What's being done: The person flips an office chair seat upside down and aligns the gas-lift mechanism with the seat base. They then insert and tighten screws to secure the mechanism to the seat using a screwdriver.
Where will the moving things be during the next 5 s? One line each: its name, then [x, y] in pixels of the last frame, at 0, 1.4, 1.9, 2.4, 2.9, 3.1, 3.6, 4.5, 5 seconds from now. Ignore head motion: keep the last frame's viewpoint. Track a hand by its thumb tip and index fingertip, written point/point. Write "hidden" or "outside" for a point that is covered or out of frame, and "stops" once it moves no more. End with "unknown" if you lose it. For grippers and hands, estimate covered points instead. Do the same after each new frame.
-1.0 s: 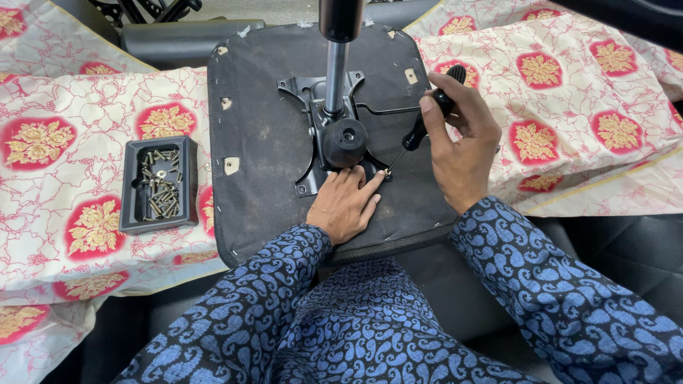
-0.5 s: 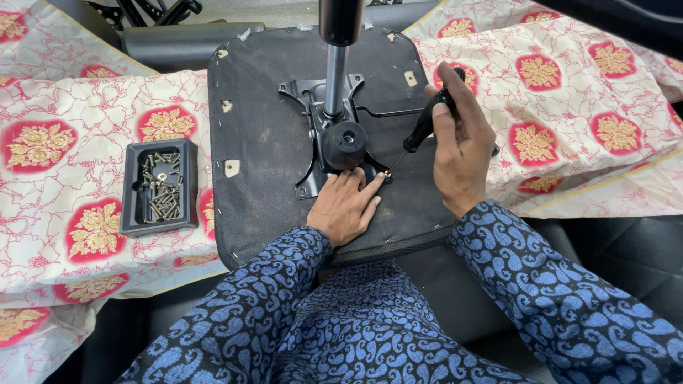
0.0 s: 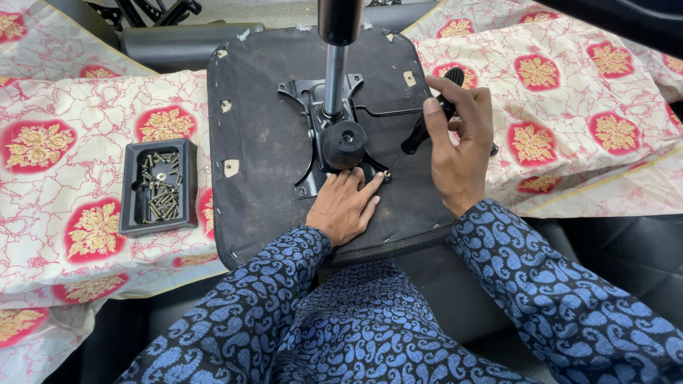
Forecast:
right hand: [430, 108]/[429, 83] [428, 108]/[432, 79] [422, 108]/[428, 83] [427, 110]/[437, 72] [433, 110]/[441, 73] [425, 109]/[437, 75] [434, 112]/[435, 77] [428, 109]/[441, 71] [438, 109]/[444, 69]

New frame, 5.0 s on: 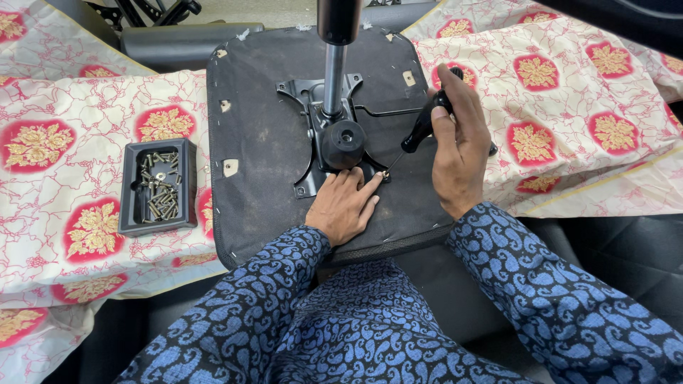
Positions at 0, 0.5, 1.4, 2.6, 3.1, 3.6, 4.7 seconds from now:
right hand: [438, 109]/[445, 68] [421, 108]/[426, 83] [435, 110]/[437, 73] [418, 110]/[427, 92] [430, 109]/[442, 73] [437, 107]/[441, 69] [423, 106]/[430, 85]

